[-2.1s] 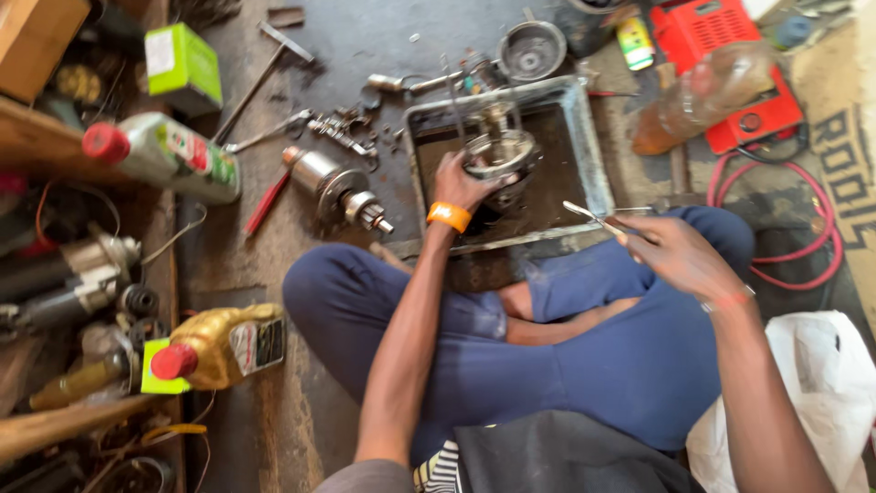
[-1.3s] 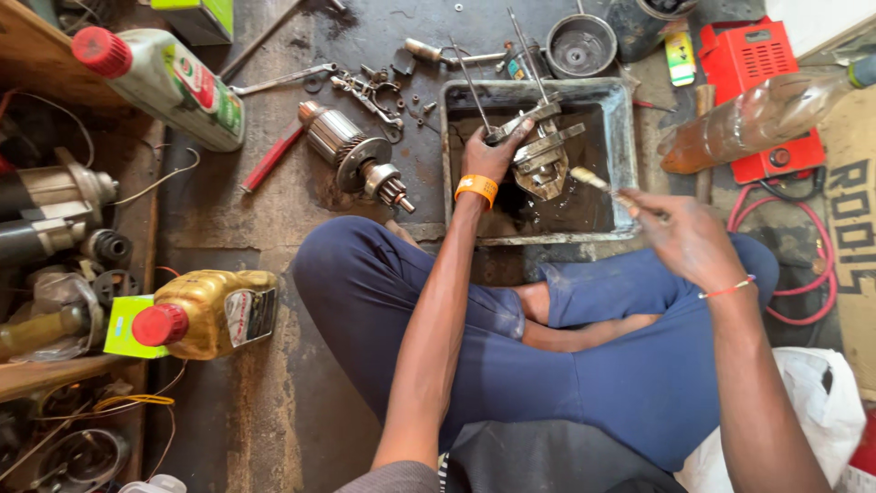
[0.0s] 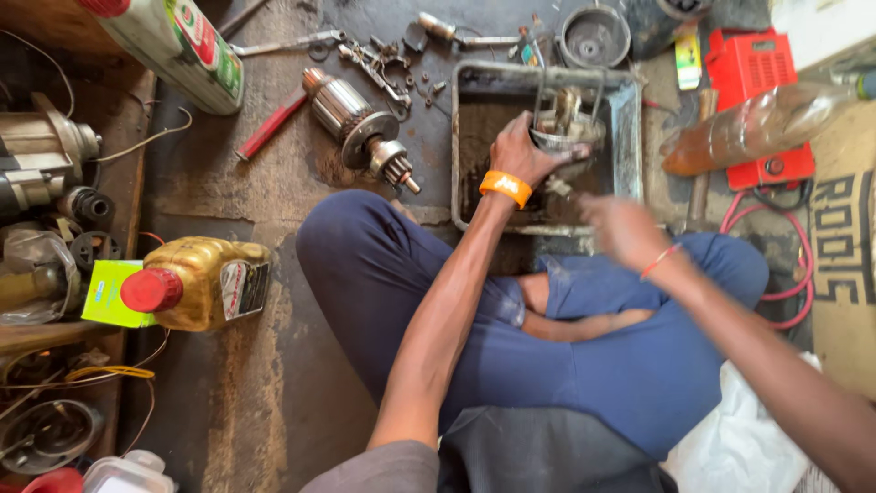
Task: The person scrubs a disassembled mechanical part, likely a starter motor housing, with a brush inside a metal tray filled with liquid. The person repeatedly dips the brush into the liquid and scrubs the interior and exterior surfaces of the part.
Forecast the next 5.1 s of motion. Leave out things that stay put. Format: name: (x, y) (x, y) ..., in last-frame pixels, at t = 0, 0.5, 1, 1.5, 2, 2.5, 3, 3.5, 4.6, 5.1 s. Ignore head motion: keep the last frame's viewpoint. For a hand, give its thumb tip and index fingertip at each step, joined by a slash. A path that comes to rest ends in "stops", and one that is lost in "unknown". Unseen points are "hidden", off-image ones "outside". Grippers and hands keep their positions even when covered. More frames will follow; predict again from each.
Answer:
metal starter motor housing with two long bolts: (567, 133) (565, 143) (561, 154) (573, 154) (571, 150) (570, 148) (572, 145) (580, 145) (564, 145) (558, 146)
toothbrush-style scrubbing brush: (576, 196) (579, 205) (591, 200) (574, 223) (573, 214) (566, 205) (574, 202) (577, 206) (619, 212) (599, 209)
left hand: (582, 156)/(528, 114) (580, 154)/(532, 129) (564, 145)/(522, 131) (583, 168)/(542, 136) (584, 166)/(545, 134) (583, 178)/(546, 134) (582, 174)/(543, 130) (588, 174)/(545, 125) (571, 173)/(523, 124) (565, 169)/(532, 137)
right hand: (606, 224)/(585, 200) (597, 222)/(582, 207) (603, 214)/(588, 199) (590, 229)/(579, 215) (590, 226)/(576, 214) (582, 232)/(568, 215) (586, 225)/(575, 218) (590, 231)/(584, 225) (633, 227)/(624, 213) (607, 219)/(598, 209)

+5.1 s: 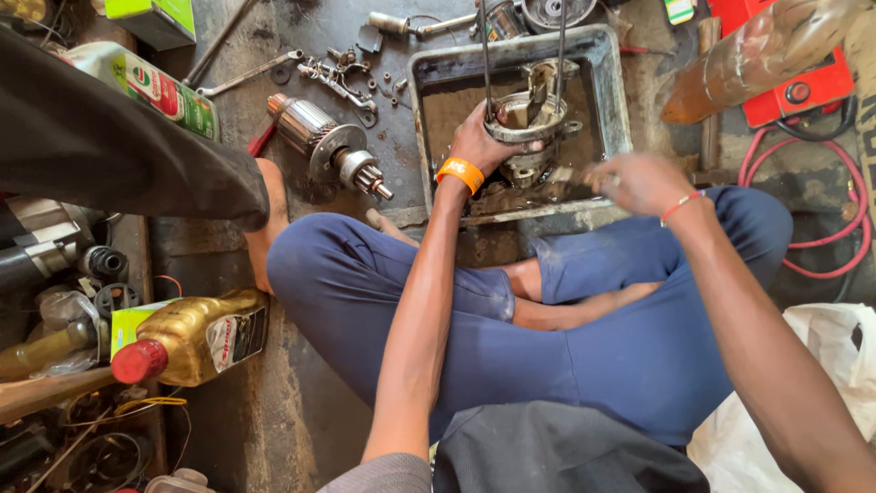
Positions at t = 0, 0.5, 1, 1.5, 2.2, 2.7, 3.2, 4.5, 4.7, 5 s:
toothbrush-style scrubbing brush: (586, 178) (564, 179) (558, 183) (549, 182) (541, 194) (532, 191) (551, 195) (557, 181) (552, 183) (564, 175)
left hand: (537, 145)/(500, 115) (543, 137)/(505, 119) (549, 143)/(522, 100) (549, 146)/(523, 106) (546, 147)/(520, 106) (541, 149)/(506, 112) (541, 146)/(509, 110) (551, 134)/(519, 94) (551, 133)/(520, 91) (552, 135)/(520, 98)
right hand: (594, 188)/(586, 177) (577, 192)/(571, 178) (574, 189)/(558, 184) (570, 190)/(555, 180) (567, 208)/(546, 188) (564, 211)/(544, 190) (555, 208)/(541, 197) (569, 192)/(551, 182) (567, 195)/(560, 188) (570, 189)/(556, 171)

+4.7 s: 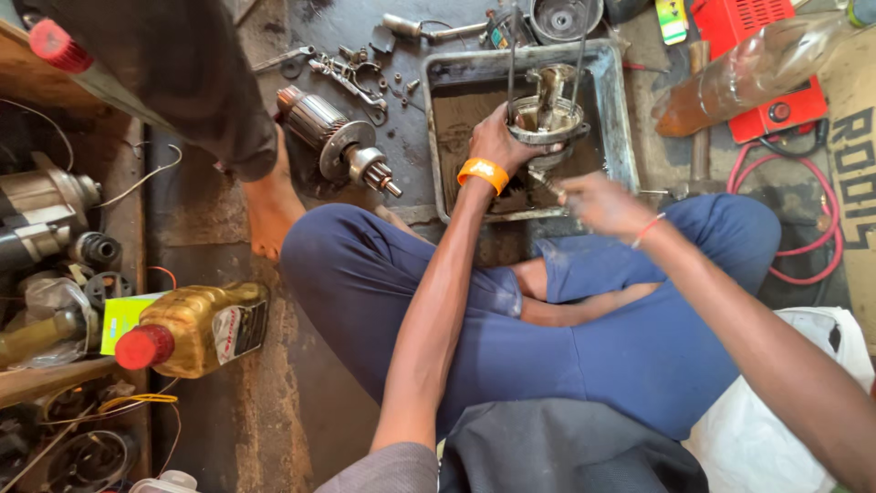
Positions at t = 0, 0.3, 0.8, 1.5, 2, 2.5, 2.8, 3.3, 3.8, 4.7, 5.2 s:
metal starter motor housing with two long bolts: (546, 119) (546, 116) (546, 115) (543, 121) (536, 122) (531, 113) (529, 114) (527, 111) (535, 110) stops
toothbrush-style scrubbing brush: (554, 189) (567, 182) (585, 193) (611, 176) (584, 183) (589, 164) (588, 151) (565, 156) (581, 158) (581, 150) (615, 137)
left hand: (557, 140)/(528, 99) (558, 142)/(528, 106) (553, 138)/(514, 111) (532, 111)/(499, 113) (522, 107)/(489, 110) (514, 101)/(493, 110) (509, 100)/(482, 99) (510, 95)/(478, 95) (513, 95)/(485, 97) (516, 96)/(487, 96) (516, 90)/(484, 83)
right hand: (569, 201)/(561, 195) (572, 195)/(559, 178) (600, 206)/(587, 192) (623, 195)/(618, 177) (596, 190)/(577, 165) (607, 186)/(593, 163) (604, 169)/(589, 146) (589, 166)/(578, 145) (597, 150)/(601, 144) (601, 146)/(604, 138) (619, 168)/(614, 141)

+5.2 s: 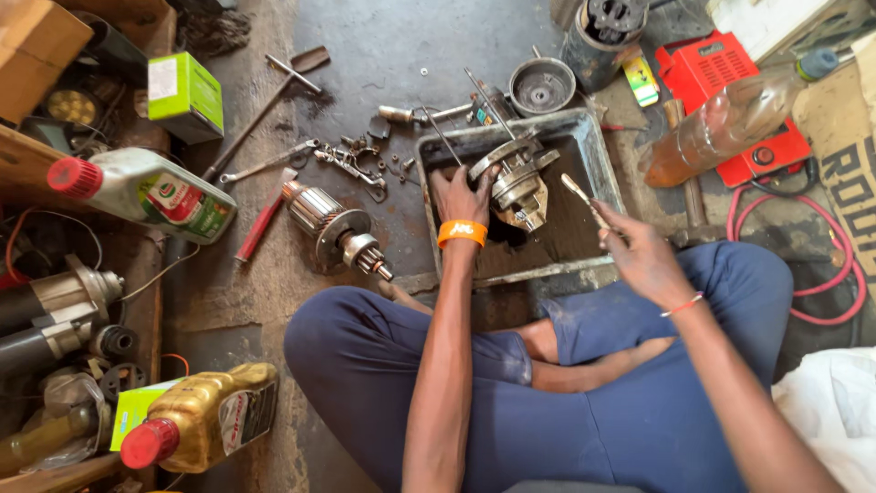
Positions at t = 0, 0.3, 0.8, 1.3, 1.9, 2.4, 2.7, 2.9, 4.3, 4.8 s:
metal starter motor housing with two long bolts: (515, 179) (525, 182) (535, 180) (540, 185) (541, 184) (539, 183) (537, 179) (540, 181) (531, 178) (520, 174)
toothbrush-style scrubbing brush: (590, 203) (559, 206) (566, 201) (578, 222) (574, 211) (569, 212) (565, 212) (567, 201) (588, 207) (532, 221)
left hand: (493, 167)/(464, 163) (507, 187)/(486, 181) (529, 188)/(516, 182) (531, 187)/(519, 174) (535, 187)/(521, 176) (538, 187)/(523, 179) (536, 187)/(521, 176) (538, 189)/(523, 177) (507, 163)/(494, 161) (509, 166)/(493, 169)
right hand: (598, 231)/(590, 206) (558, 240)/(566, 208) (558, 243)/(570, 214) (568, 246)/(576, 210) (567, 247)/(569, 219) (566, 224)/(568, 200) (558, 229)/(558, 218) (561, 219)/(560, 220) (597, 223)/(592, 215) (536, 250)/(541, 217)

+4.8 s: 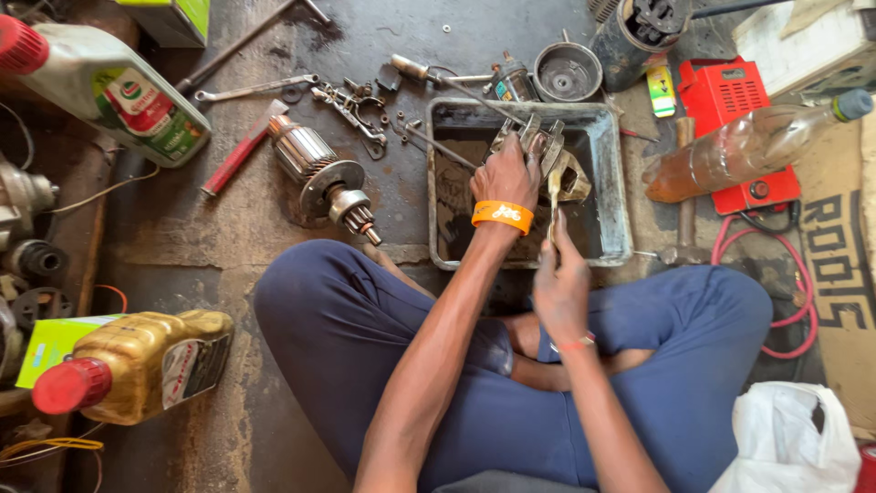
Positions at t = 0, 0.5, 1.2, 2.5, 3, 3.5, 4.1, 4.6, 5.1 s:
toothbrush-style scrubbing brush: (553, 210) (554, 191) (556, 208) (564, 218) (589, 209) (556, 214) (560, 213) (573, 202) (571, 200)
right hand: (551, 239)/(562, 207) (541, 229)/(556, 196) (555, 248)/(565, 217) (577, 243)/(581, 214) (577, 233)/(578, 207) (563, 244)/(572, 216) (566, 243)/(573, 217) (575, 227)/(581, 206) (594, 231)/(592, 212)

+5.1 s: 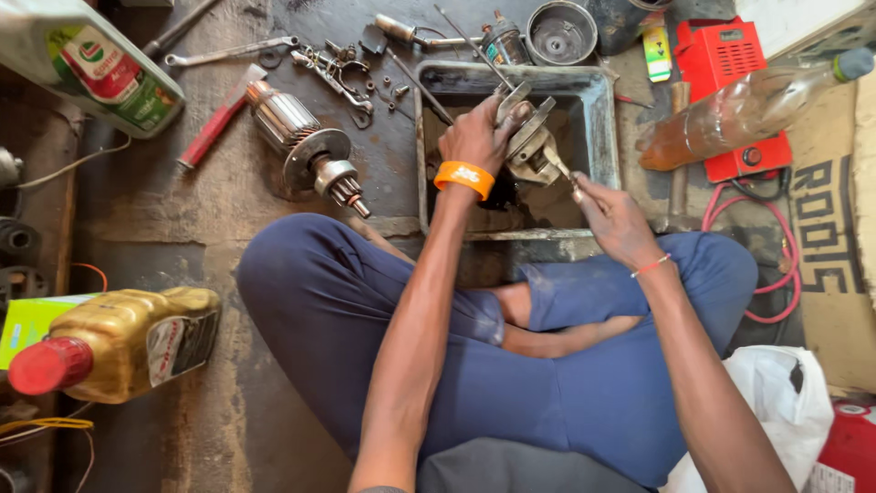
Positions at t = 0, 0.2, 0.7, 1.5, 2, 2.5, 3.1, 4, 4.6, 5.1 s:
toothbrush-style scrubbing brush: (569, 177) (578, 196) (601, 202) (559, 165) (555, 212) (562, 212) (560, 159) (556, 165) (553, 175) (518, 213)
left hand: (524, 119)/(509, 110) (523, 119)/(509, 104) (522, 122)/(509, 105) (524, 122)/(501, 117) (524, 117)/(499, 115) (527, 121)/(500, 118) (524, 132)/(509, 122) (539, 129)/(516, 140) (548, 127)/(521, 142) (550, 139)/(524, 144)
right hand: (593, 208)/(591, 189) (583, 217)/(579, 197) (613, 218)/(609, 217) (556, 200)/(556, 178) (575, 243)/(562, 213) (584, 239)/(577, 210) (558, 182)/(556, 179) (536, 183)/(537, 183) (548, 183)/(545, 192) (513, 239)/(514, 237)

